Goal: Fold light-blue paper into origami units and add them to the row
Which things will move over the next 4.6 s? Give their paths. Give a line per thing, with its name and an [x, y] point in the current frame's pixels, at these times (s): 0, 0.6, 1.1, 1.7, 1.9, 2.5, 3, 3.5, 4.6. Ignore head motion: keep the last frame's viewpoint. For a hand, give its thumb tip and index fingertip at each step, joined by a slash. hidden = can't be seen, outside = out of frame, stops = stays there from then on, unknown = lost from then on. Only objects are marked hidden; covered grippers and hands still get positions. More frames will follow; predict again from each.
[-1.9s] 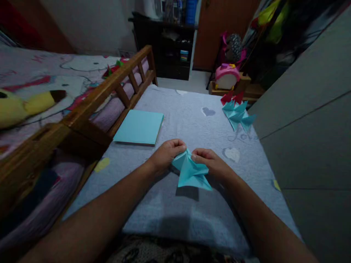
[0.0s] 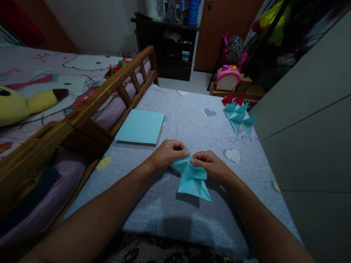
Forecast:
partly folded light-blue origami paper: [191, 175] [192, 180] [191, 181] [188, 177] [188, 178] [192, 181] [193, 179] [193, 178] [190, 148]
left hand: [193, 153]/[186, 156] [194, 153]/[187, 157] [193, 150]/[188, 155] [190, 150]/[185, 153] [192, 153]/[185, 154] [194, 156]/[188, 156] [192, 155]/[186, 154] [190, 153]/[185, 153] [175, 138]/[168, 137]
right hand: [188, 161]/[193, 169] [188, 158]/[195, 166] [188, 159]/[194, 166] [189, 163]/[193, 169] [188, 163]/[192, 166] [187, 160]/[191, 165] [189, 164]/[191, 167] [189, 166]/[193, 169] [204, 151]/[203, 143]

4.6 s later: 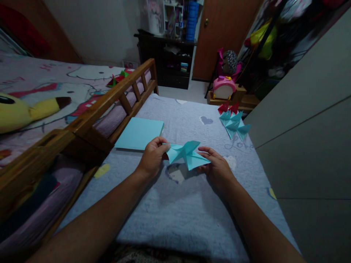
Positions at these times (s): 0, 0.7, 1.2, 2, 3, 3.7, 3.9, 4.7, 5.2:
partly folded light-blue origami paper: [188, 155] [195, 160] [194, 171] [194, 170] [193, 182] [194, 185] [193, 184] [195, 188] [195, 189]
left hand: [173, 146]/[166, 145] [177, 151]/[186, 157] [183, 155]/[185, 155] [190, 164]/[187, 167] [194, 168]/[188, 172] [194, 171]/[188, 176] [194, 165]/[188, 173] [194, 164]/[187, 172] [194, 163]/[186, 170]
right hand: [201, 158]/[200, 150] [193, 165]/[192, 150] [192, 171]/[192, 157] [196, 170]/[193, 163] [191, 167]/[193, 171] [192, 163]/[195, 168] [191, 163]/[195, 168] [191, 162]/[193, 166] [190, 163]/[192, 167]

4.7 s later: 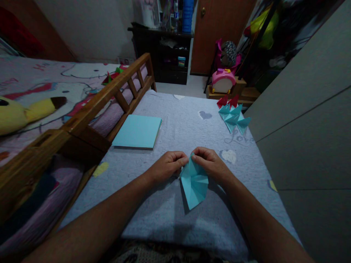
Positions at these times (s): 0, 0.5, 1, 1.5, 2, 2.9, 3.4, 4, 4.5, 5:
left hand: [192, 159]/[186, 168] [193, 158]/[185, 165] [194, 160]/[186, 165] [193, 162]/[186, 167] [193, 163]/[187, 168] [193, 164]/[187, 169] [193, 165]/[188, 168] [193, 167]/[188, 170] stops
right hand: [190, 157]/[192, 161] [188, 158]/[191, 162] [189, 158]/[191, 162] [189, 159]/[191, 163] [191, 158]/[192, 164] [190, 160]/[193, 165] [192, 159]/[193, 164] [189, 162]/[193, 166] [190, 159]/[194, 168] [191, 157]/[195, 163]

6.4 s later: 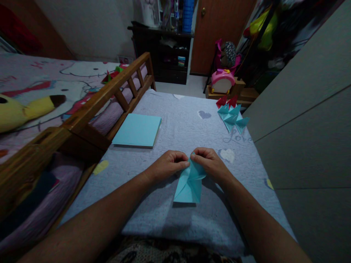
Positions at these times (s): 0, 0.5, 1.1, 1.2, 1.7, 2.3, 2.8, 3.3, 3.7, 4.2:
partly folded light-blue origami paper: [190, 182] [192, 179] [191, 179] [192, 180] [192, 181] [191, 180] [192, 179] [192, 177] [192, 177] [193, 174]
right hand: [190, 157]/[193, 163] [192, 155]/[196, 160] [187, 163]/[193, 165] [186, 164]/[191, 165] [190, 161]/[191, 165] [195, 152]/[197, 159] [187, 161]/[193, 165] [189, 159]/[195, 165] [189, 158]/[196, 163] [188, 165]/[193, 166]

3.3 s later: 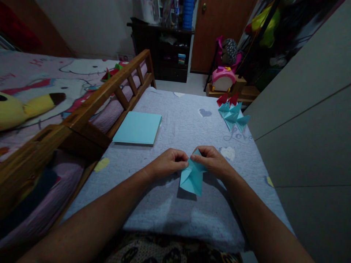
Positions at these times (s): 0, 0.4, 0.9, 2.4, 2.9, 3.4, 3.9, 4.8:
partly folded light-blue origami paper: [193, 175] [192, 174] [193, 171] [192, 163] [188, 158] [187, 159] [186, 158] [189, 154]
left hand: [190, 166]/[187, 168] [191, 165]/[189, 165] [191, 163]/[187, 162] [188, 163]/[185, 159] [182, 155]/[180, 147] [172, 164]/[183, 161] [177, 160]/[180, 162] [181, 164]/[182, 165]
right hand: [190, 157]/[196, 163] [190, 156]/[196, 161] [189, 162]/[194, 164] [195, 152]/[192, 150] [194, 172]/[188, 148] [201, 164]/[190, 150] [199, 163]/[187, 155] [194, 158]/[194, 137]

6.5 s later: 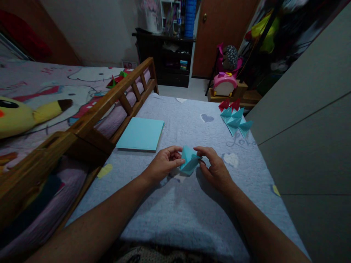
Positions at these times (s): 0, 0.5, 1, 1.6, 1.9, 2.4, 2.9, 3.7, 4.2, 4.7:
partly folded light-blue origami paper: [189, 161] [189, 157] [194, 179] [192, 185] [192, 184] [189, 184] stops
left hand: [187, 161]/[185, 152] [186, 159]/[180, 159] [191, 172]/[189, 171] [191, 175]/[189, 174] [194, 164]/[186, 173] [193, 168]/[190, 170] [191, 169]/[189, 172] [188, 175]/[191, 173] [188, 177]/[190, 171] [184, 177]/[189, 168]
right hand: [202, 163]/[193, 151] [197, 167]/[196, 144] [193, 161]/[192, 162] [191, 163]/[194, 171] stops

